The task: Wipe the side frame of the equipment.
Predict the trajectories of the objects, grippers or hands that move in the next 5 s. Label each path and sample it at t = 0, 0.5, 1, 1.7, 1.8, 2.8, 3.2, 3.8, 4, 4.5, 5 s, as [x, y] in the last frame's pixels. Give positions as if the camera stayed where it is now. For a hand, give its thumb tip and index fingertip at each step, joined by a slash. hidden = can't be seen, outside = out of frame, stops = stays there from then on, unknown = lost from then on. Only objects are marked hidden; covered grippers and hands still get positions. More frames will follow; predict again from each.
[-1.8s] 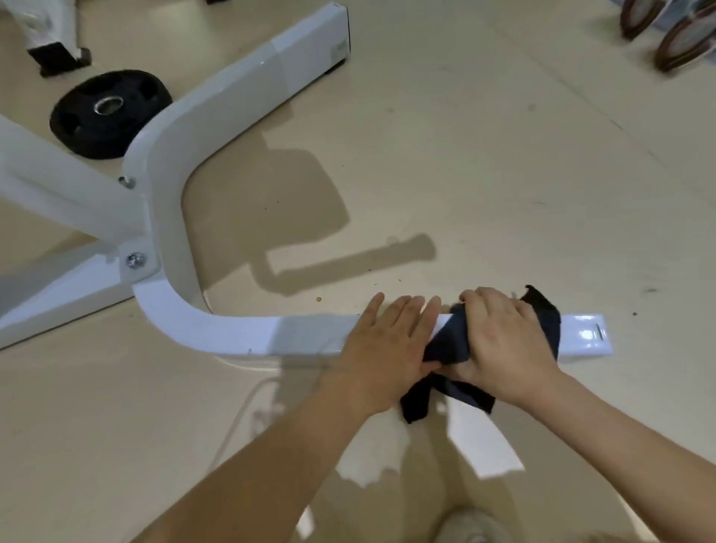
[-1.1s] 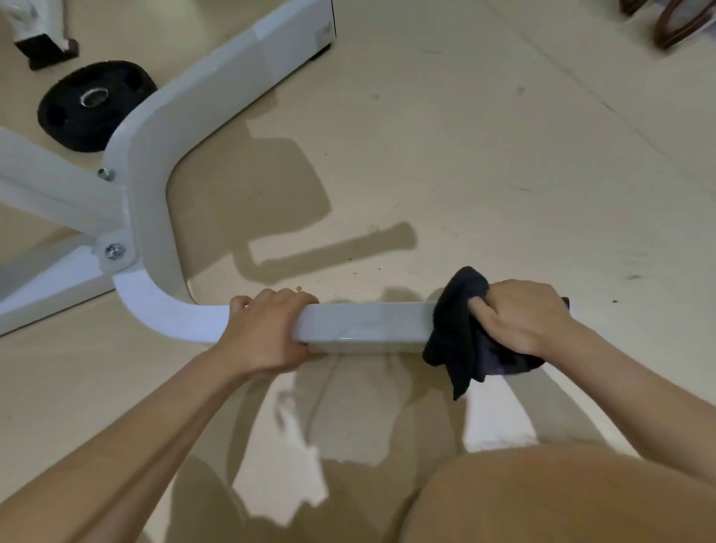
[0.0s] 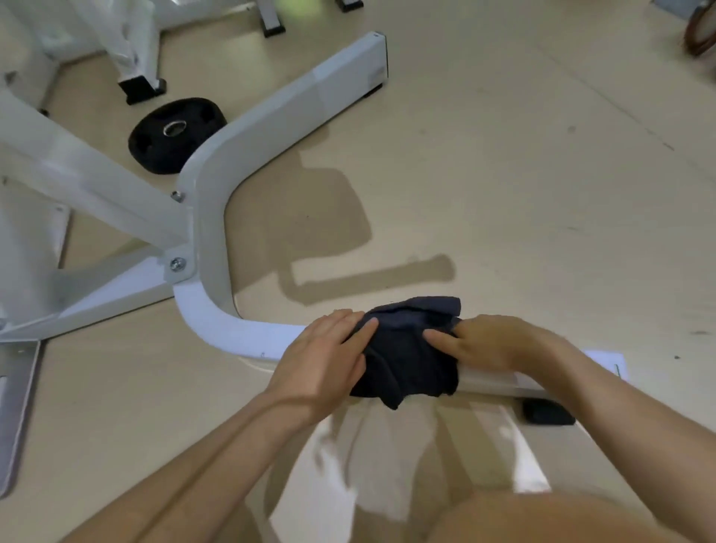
dark cleaning cloth: [408, 349] [324, 340] [193, 301] [135, 207] [170, 217] [199, 250] [210, 263] [154, 198] [33, 159] outside [0, 235]
left hand: [355, 349]/[372, 318] [297, 374]/[314, 318] [162, 321]/[194, 280] [25, 198]/[71, 175] [28, 199]/[75, 171] [97, 192]/[123, 182] [188, 261]/[203, 238] [94, 220]/[113, 183] [5, 199]/[15, 141] outside outside
right hand: [424, 332]/[432, 341] [344, 333]/[355, 348] [183, 312]/[211, 265] [119, 190]/[129, 167] [150, 201]/[166, 188] unknown

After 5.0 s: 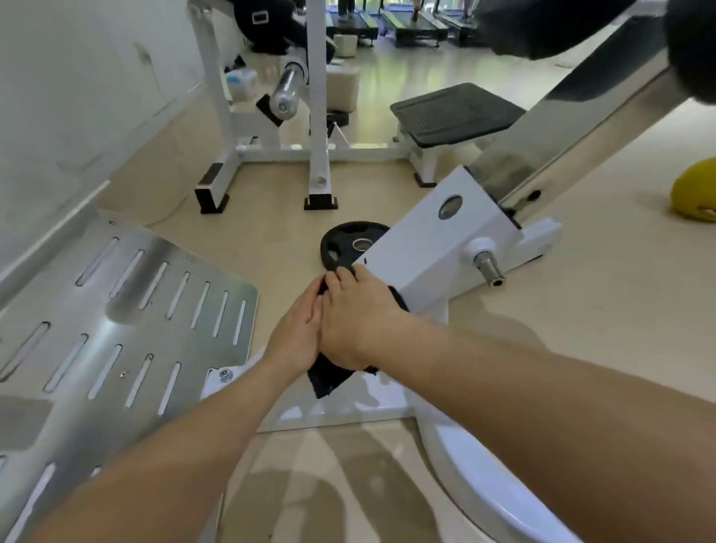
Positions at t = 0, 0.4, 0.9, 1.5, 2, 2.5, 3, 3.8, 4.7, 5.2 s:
dark cleaning cloth: [341, 347] [415, 283] [258, 403] [305, 370] [383, 438] [394, 355] [391, 383] [387, 344] [424, 464] [356, 418]
left hand: [323, 297]/[326, 273] [405, 235]/[404, 199] [265, 370]/[260, 349] [300, 377]/[287, 341] [357, 482]/[359, 421] [397, 392]/[398, 353] [398, 411]/[393, 381] [428, 405]/[422, 390] [468, 513]/[461, 486] [404, 424]/[388, 389]
right hand: [326, 329]/[323, 285] [411, 253]/[413, 207] [253, 374]/[251, 339] [339, 387]/[321, 380] [396, 429]/[397, 425] [379, 415]/[385, 365] [398, 393]/[395, 362] [387, 374]/[389, 368] [410, 444]/[415, 430] [382, 395]/[383, 390]

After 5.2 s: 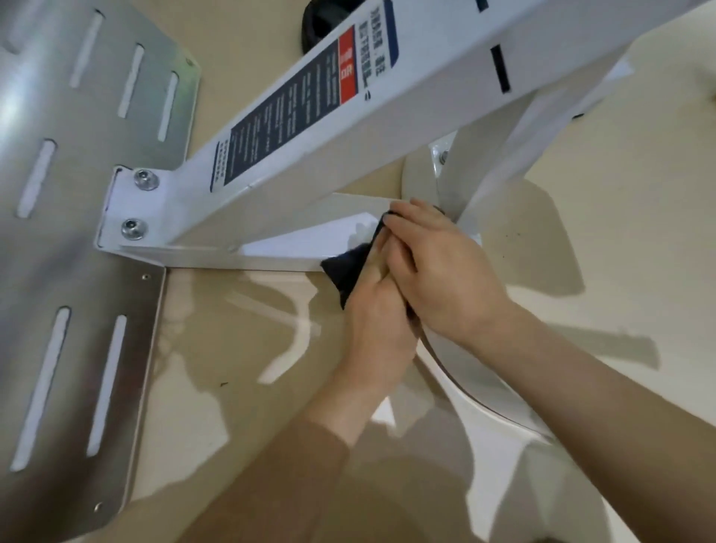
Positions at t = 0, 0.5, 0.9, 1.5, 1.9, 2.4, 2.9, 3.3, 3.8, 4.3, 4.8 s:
dark cleaning cloth: [352, 266] [296, 229] [372, 222] [389, 259] [379, 230] [371, 234] [351, 226] [308, 224] [442, 163] [337, 179] [440, 137]
left hand: [417, 282]/[402, 235] [281, 288]/[274, 247] [351, 283]/[368, 237] [369, 287]/[371, 300] [340, 277]/[358, 285] [348, 280]/[372, 248] [302, 255]/[313, 244] [303, 221]/[327, 205] [359, 186]/[492, 140] [309, 205]/[354, 179] [370, 153]/[397, 145]
right hand: [401, 241]/[395, 235] [257, 245]/[257, 230] [358, 243]/[385, 215] [399, 307]/[389, 267] [354, 257]/[374, 213] [360, 256]/[373, 217] [329, 242]/[335, 212] [344, 184]/[318, 164] [411, 148]/[460, 154] [333, 201]/[324, 193] [419, 155]/[438, 98]

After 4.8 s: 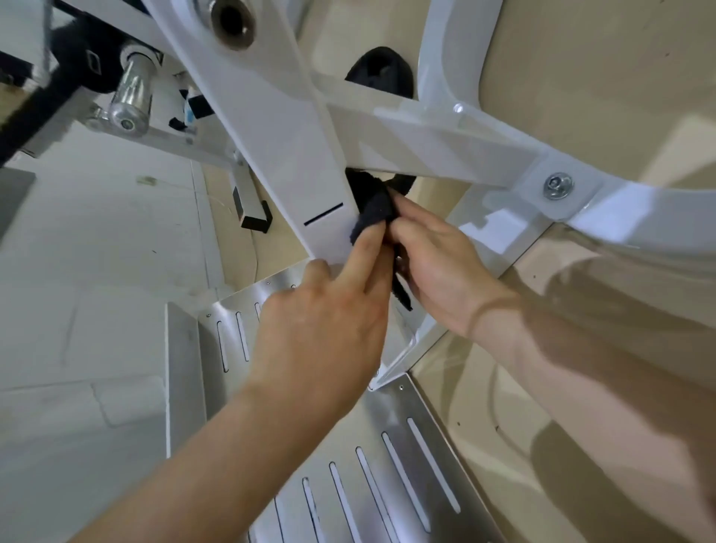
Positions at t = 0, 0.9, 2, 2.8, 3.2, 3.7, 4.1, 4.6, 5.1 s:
dark cleaning cloth: [377, 215] [450, 239] [637, 288] outside [652, 215] [467, 479] hidden hidden hidden
left hand: [335, 313]/[365, 254] [470, 285]/[467, 265] [569, 238]/[574, 184] outside [614, 252]/[633, 185] [436, 437]/[424, 425] unknown
right hand: [386, 230]/[359, 191] [494, 298]/[471, 227] outside outside [693, 241]/[664, 226] [435, 370]/[447, 416] unknown

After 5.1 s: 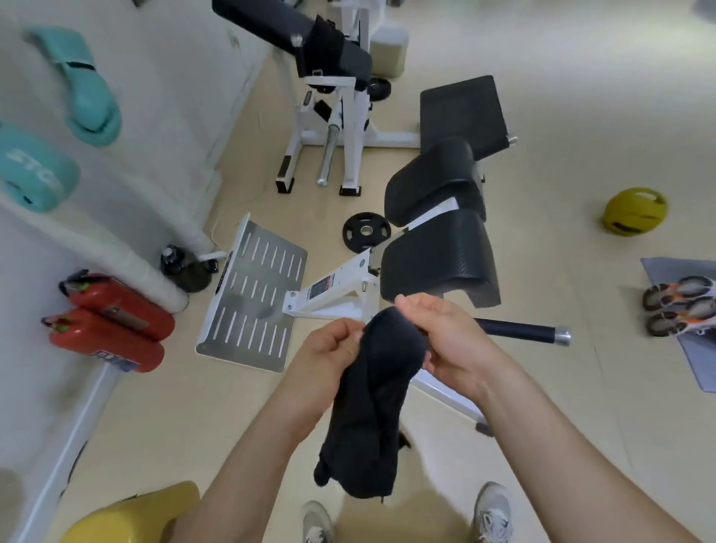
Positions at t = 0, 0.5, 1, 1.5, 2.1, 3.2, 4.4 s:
dark cleaning cloth: [371, 401] [541, 324] [454, 145] [448, 185] [437, 205] [396, 229] [448, 200]
left hand: [365, 334]/[383, 345] [492, 329]/[495, 327] [392, 130]/[411, 123] [472, 179]/[473, 182] [468, 218]/[440, 216] [423, 226]/[402, 228] [488, 211]/[463, 206]
right hand: [392, 298]/[396, 316] [560, 292]/[563, 305] [495, 115]/[481, 101] [481, 175]/[479, 186] [478, 201]/[447, 200] [423, 218]/[418, 223] [476, 206]/[475, 214]

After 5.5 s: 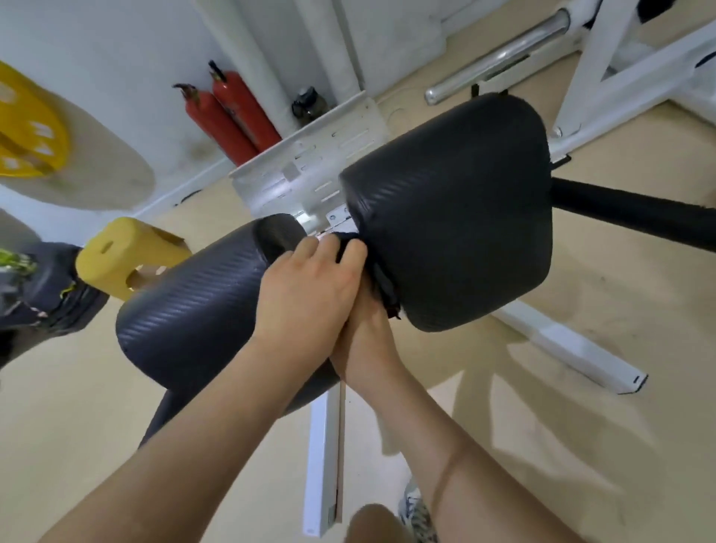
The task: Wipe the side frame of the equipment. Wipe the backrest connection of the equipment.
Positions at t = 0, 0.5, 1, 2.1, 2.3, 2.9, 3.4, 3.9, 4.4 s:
dark cleaning cloth: hidden [398, 335] [406, 322] [364, 251] [355, 263] [350, 267] [346, 246] [343, 265] [347, 260]

